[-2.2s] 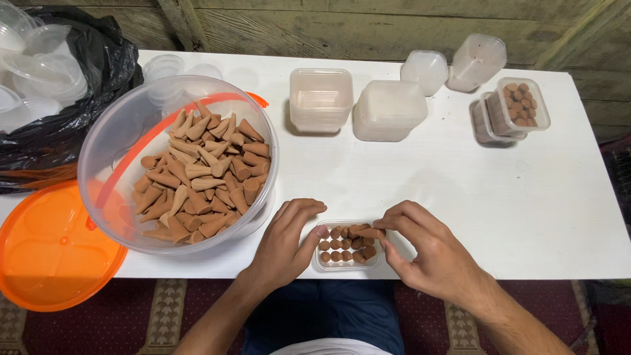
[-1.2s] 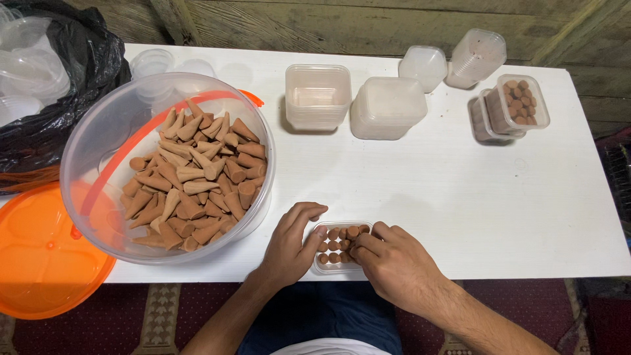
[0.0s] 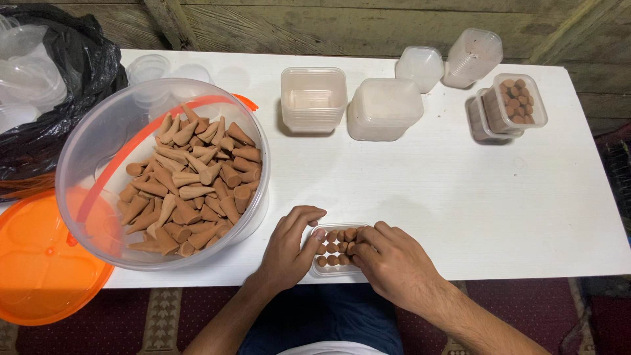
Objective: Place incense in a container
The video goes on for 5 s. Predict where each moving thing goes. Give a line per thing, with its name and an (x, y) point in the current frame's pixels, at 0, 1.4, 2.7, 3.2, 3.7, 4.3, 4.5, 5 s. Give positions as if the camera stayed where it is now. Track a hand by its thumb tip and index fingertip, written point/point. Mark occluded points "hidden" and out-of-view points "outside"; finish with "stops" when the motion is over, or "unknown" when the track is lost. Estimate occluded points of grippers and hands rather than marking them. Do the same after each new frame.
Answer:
brown incense cone: hidden hidden hidden hidden (303, 238) (350, 251) (362, 254) (356, 263)
left hand: (317, 232)/(325, 215) (258, 330)/(270, 293) (131, 192)/(136, 164) (143, 219)/(124, 161) (284, 228)/(260, 254) (338, 254)/(327, 250) (341, 289)/(327, 217) (343, 294)/(328, 214)
right hand: (352, 252)/(357, 253) (288, 209)/(283, 201) (189, 138)/(159, 129) (186, 130)/(158, 121) (316, 251)/(328, 204) (365, 262)/(364, 250) (374, 265)/(368, 249) (359, 271)/(364, 266)

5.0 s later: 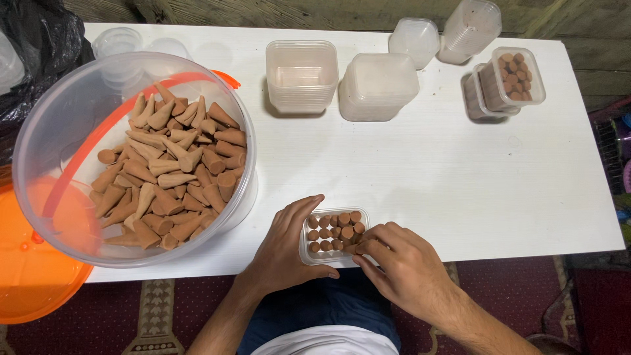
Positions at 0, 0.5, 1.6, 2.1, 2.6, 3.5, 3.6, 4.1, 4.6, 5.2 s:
left hand: (339, 279)/(322, 199) (340, 278)/(323, 202) (340, 277)/(325, 203) (341, 279)/(324, 203) (307, 277)/(309, 245) (113, 175)/(126, 151) (137, 170)/(154, 147) (156, 175)/(185, 174) (196, 158)/(197, 158) (149, 185)/(159, 163)
right hand: (356, 257)/(361, 252) (348, 253)/(353, 248) (366, 259)/(361, 250) (366, 255)/(369, 256) (342, 236)/(332, 236) (162, 92)/(142, 95) (180, 86)/(148, 73) (193, 84)/(156, 51) (197, 79)/(151, 41) (224, 88)/(198, 77)

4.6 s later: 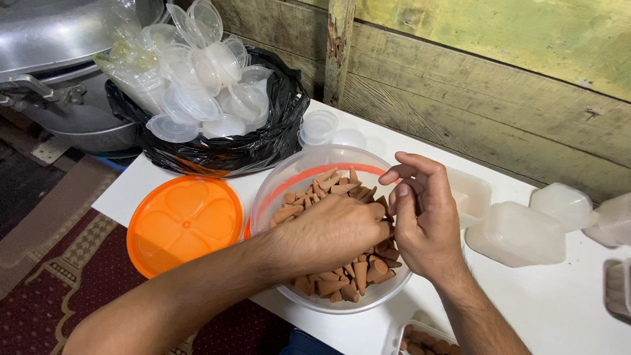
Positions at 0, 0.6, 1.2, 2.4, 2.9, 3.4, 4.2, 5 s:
brown incense cone: hidden (366, 247) outside outside (434, 346) (430, 344) (438, 346) hidden
left hand: (362, 233)/(365, 234) (357, 253)/(365, 239) outside outside/(440, 311) outside/(434, 318) outside/(431, 319) outside/(435, 341) outside/(439, 342)
right hand: (407, 188)/(397, 158) (440, 211)/(437, 203) outside outside outside/(442, 354) (433, 353)/outside outside outside/(452, 350)

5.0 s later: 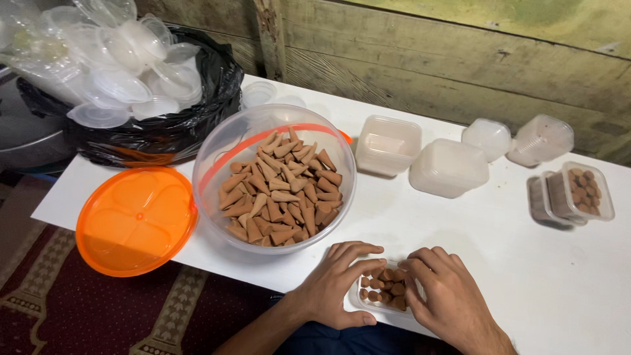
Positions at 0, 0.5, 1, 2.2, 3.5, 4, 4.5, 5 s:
brown incense cone: hidden hidden hidden hidden hidden hidden (374, 224) (414, 261)
left hand: (376, 323)/(387, 263) (366, 326)/(366, 298) (255, 193)/(263, 183) (247, 184)/(266, 162) (309, 244)/(283, 208) (279, 207)/(270, 201) (373, 233)/(372, 228) (400, 266)/(400, 260)
right hand: (409, 283)/(404, 272) (395, 246)/(388, 229) (321, 155)/(312, 144) (303, 147)/(280, 132) (304, 144)/(287, 122) (322, 139)/(305, 115) (413, 242)/(402, 228) (420, 272)/(423, 253)

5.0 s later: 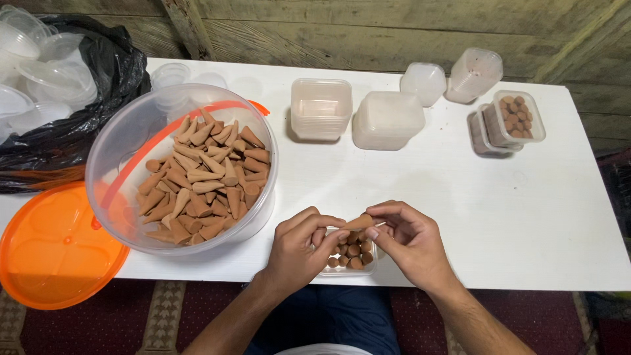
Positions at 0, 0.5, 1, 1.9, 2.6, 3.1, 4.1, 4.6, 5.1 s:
brown incense cone: (358, 223) (354, 244) (342, 249) (340, 249) (343, 250) (342, 249) (340, 249) (340, 249) hidden
left hand: (345, 230)/(342, 225) (322, 230)/(320, 214) (324, 233)/(324, 214) (327, 234)/(326, 216) (321, 252)/(332, 245) (324, 256)/(330, 247) (323, 256)/(329, 246) (310, 267)/(327, 264) (164, 218)/(190, 221)
right hand: (368, 232)/(367, 212) (361, 253)/(361, 238) (343, 257)/(350, 256) (351, 254)/(351, 255) (360, 259)/(348, 253) (358, 257)/(348, 253) (358, 253)/(359, 252) (368, 232)/(361, 220) (261, 179)/(241, 174)

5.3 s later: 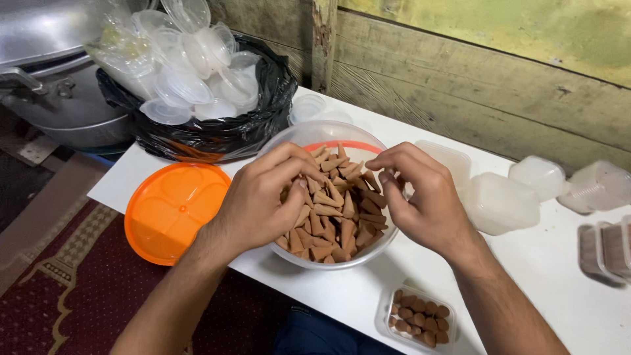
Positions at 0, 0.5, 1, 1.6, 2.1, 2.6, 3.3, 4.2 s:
left hand: (289, 184)/(318, 180) (305, 170)/(315, 172) (298, 173)/(317, 176) (298, 172)/(315, 174) (295, 172)/(315, 175) (290, 169)/(309, 174) (293, 203)/(311, 193) (325, 193)/(319, 175)
right hand: (390, 175)/(369, 169) (375, 157)/(352, 142) (356, 211)/(349, 197) (352, 214)/(355, 202) (359, 205)/(350, 198) (364, 215)/(332, 218) (372, 220)/(332, 219) (338, 204)/(338, 173)

